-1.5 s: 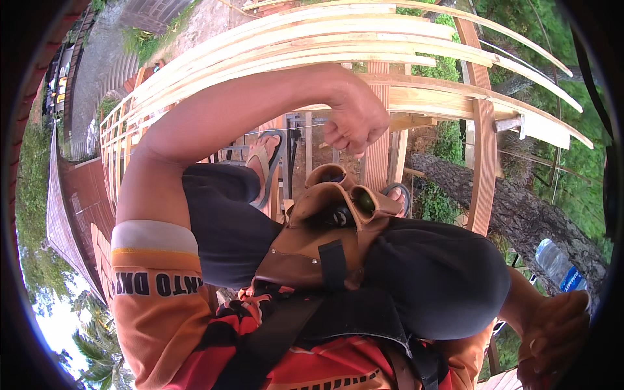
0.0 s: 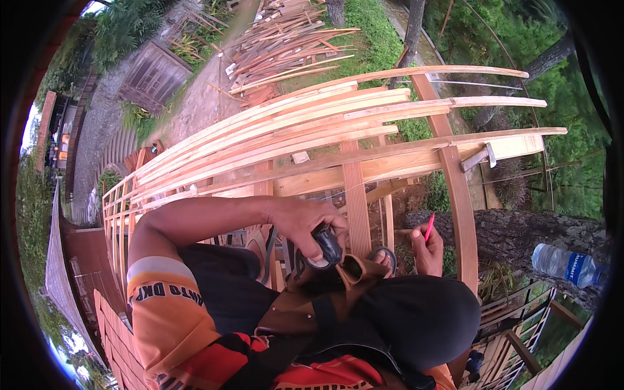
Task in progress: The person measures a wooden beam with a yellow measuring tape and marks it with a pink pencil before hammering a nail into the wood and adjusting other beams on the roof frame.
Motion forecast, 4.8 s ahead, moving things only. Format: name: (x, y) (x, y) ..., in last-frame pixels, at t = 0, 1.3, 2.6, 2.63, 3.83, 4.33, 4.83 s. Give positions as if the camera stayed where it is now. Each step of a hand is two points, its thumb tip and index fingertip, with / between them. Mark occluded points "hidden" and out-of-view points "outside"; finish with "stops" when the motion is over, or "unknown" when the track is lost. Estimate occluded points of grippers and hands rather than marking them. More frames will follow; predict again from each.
yellow measuring tape with black case: (327, 246) (421, 280) (454, 243) (454, 238) (467, 282) stops
pink pencil: (429, 228) (529, 215) (447, 202) (449, 197) (465, 220) stops
left hand: (319, 261)/(328, 248) (427, 263)/(424, 270) (465, 277)/(468, 282) (465, 278)/(467, 280) (463, 262)/(465, 266) stops
right hand: (416, 231)/(415, 236) (517, 210)/(511, 212) (451, 213)/(454, 212) (452, 210)/(455, 209) (466, 217)/(463, 210) stops

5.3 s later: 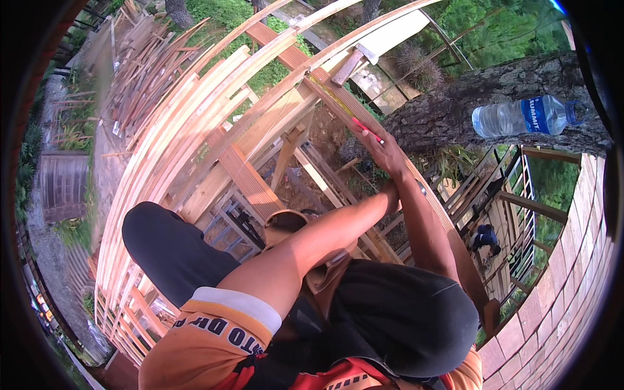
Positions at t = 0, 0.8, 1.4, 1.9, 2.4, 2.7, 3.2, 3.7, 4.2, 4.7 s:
yellow measuring tape with black case: (421, 189) (216, 256) hidden hidden hidden hidden hidden hidden hidden hidden
pink pencil: (370, 133) (388, 236) hidden hidden hidden hidden hidden hidden hidden hidden
thin white string: hidden (179, 207) (179, 207) (179, 207) (179, 207) (248, 133) (248, 163) (252, 160) (249, 161) (256, 161)
left hand: (403, 170)/(411, 175) (211, 229)/(226, 240) (280, 287)/(286, 274) (286, 284)/(291, 279) (267, 305)/(272, 303) (213, 220)/(214, 222) (229, 229)/(213, 210) (241, 208)/(239, 206) (231, 202)/(230, 199) (234, 206)/(231, 201)
right hand: (361, 132)/(358, 121) (308, 283)/(279, 150) unknown

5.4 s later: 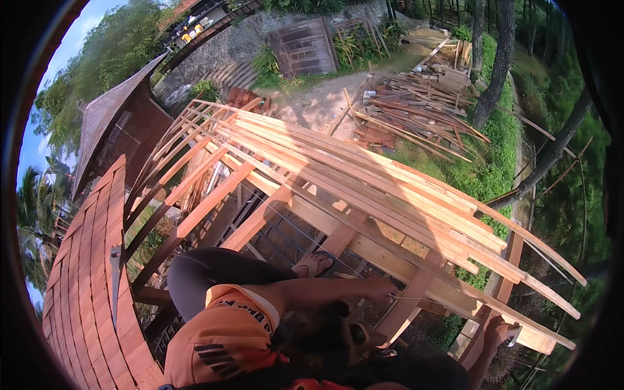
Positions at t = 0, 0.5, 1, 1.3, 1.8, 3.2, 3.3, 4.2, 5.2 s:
hammer with wooden handle: (513, 334) (513, 334) (513, 334) (513, 334) (513, 334) (513, 334) (513, 334) (509, 336) (485, 375)
thin white string: (424, 299) (462, 325) (463, 351) (435, 362) (428, 341) hidden hidden hidden hidden
small metal nail: hidden (505, 349) (478, 368) (442, 364) (450, 378) (470, 352) (468, 354) (465, 358) (468, 354)
left hand: (389, 302)/(390, 297) (416, 311)/(420, 306) (444, 345)/(454, 335) (438, 370)/(445, 366) (429, 351)/(426, 349) (465, 351)/(471, 350) (466, 353)/(469, 352) stops
right hand: (495, 319)/(495, 321) (508, 355)/(505, 359) (478, 376)/(472, 375) (443, 366)/(429, 370) (452, 385)/(444, 385) (471, 357)/(470, 359) (471, 358)/(470, 360) (499, 332)/(502, 333) (469, 380)/(481, 379)

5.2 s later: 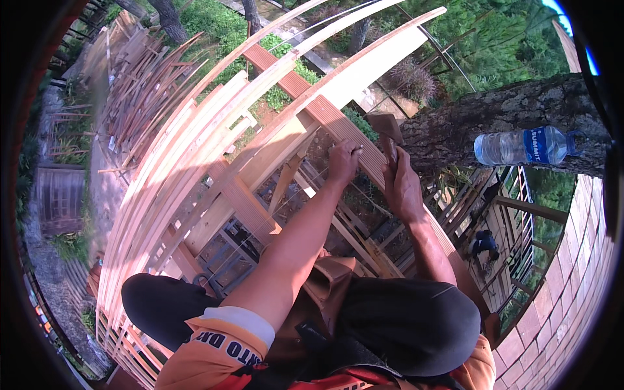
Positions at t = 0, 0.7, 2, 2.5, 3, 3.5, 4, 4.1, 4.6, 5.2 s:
hammer with wooden handle: (389, 146) (373, 158) (296, 143) (279, 146) stops
thin white string: hidden hidden (178, 302) (173, 307) (290, 186) (324, 163) (312, 177) (320, 173) (330, 165) (306, 189)
left hand: (361, 151)/(358, 149) (361, 150)/(358, 148) (277, 247)/(267, 254) (270, 254)/(269, 258) (274, 199)/(276, 191) (257, 204)/(258, 206) (290, 193)/(288, 195) (297, 195)/(296, 196) (296, 214)/(291, 207) (261, 237)/(266, 232)
right hand: (388, 166)/(396, 149) (381, 171)/(387, 161) (291, 133)/(291, 139) (282, 137)/(294, 145) (302, 183)/(307, 184) (406, 113)/(408, 106) (321, 163)/(323, 165) (344, 146)/(347, 150) (375, 116)/(375, 113) (360, 141)/(364, 138)

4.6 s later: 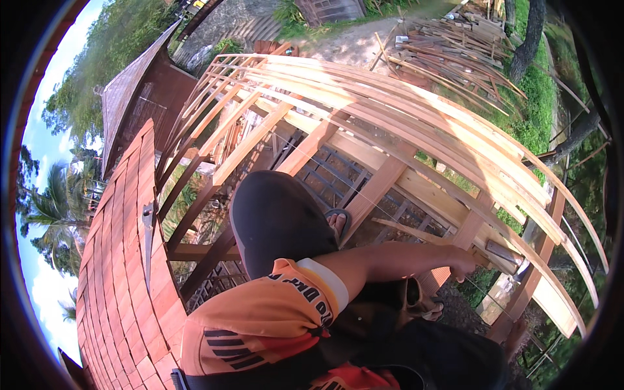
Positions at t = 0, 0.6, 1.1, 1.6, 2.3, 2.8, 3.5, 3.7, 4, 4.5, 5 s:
thin white string: (487, 295) (471, 284) (470, 290) (474, 291) (476, 299) (474, 295) (472, 294) (475, 296) (480, 300) (499, 318) (501, 320)
left hand: (456, 281)/(458, 274) (433, 253)/(435, 256) (439, 259)/(438, 258) (436, 260)/(434, 259) (440, 268)/(439, 267) (444, 265)/(441, 265) (440, 266)/(439, 266) (442, 266)/(441, 265) (463, 275)/(468, 274) (495, 322)/(513, 314) (493, 320)/(513, 309)
right hand: (519, 318)/(520, 317) (507, 315)/(507, 317) (491, 325)/(492, 324) (498, 326)/(496, 328) (512, 323)/(510, 326) (494, 328)/(494, 329) (494, 326)/(493, 327) (513, 317)/(512, 318) (496, 325)/(498, 324) (495, 326)/(496, 327) (507, 331)/(507, 328)

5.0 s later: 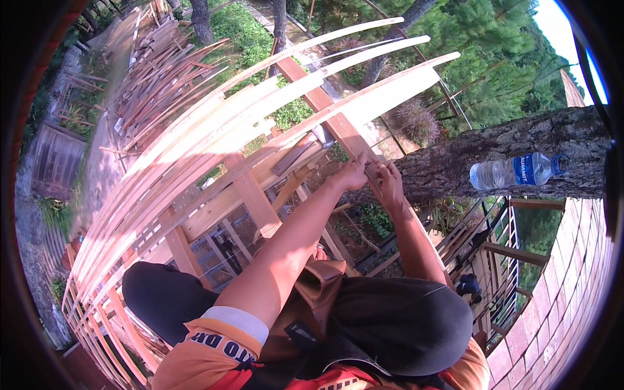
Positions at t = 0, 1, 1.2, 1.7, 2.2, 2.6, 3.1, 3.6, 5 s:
thin white string: (369, 167) (361, 169) (362, 169) (361, 170) (369, 180) (324, 193) stops
left hand: (364, 178)/(364, 149) (359, 181)/(360, 157) (357, 180)/(359, 156) (356, 180)/(361, 155) (361, 185)/(366, 156) (296, 179)/(298, 146) (250, 194)/(243, 167) (263, 188)/(255, 163) (266, 193)/(257, 167)
right hand: (381, 164)/(378, 165) (370, 165)/(370, 157) (369, 167)/(368, 162) (366, 177)/(364, 171) (377, 195)/(376, 186) (387, 157)/(385, 153) (374, 156)/(378, 150) (378, 159)/(382, 152) (371, 168)/(370, 166)

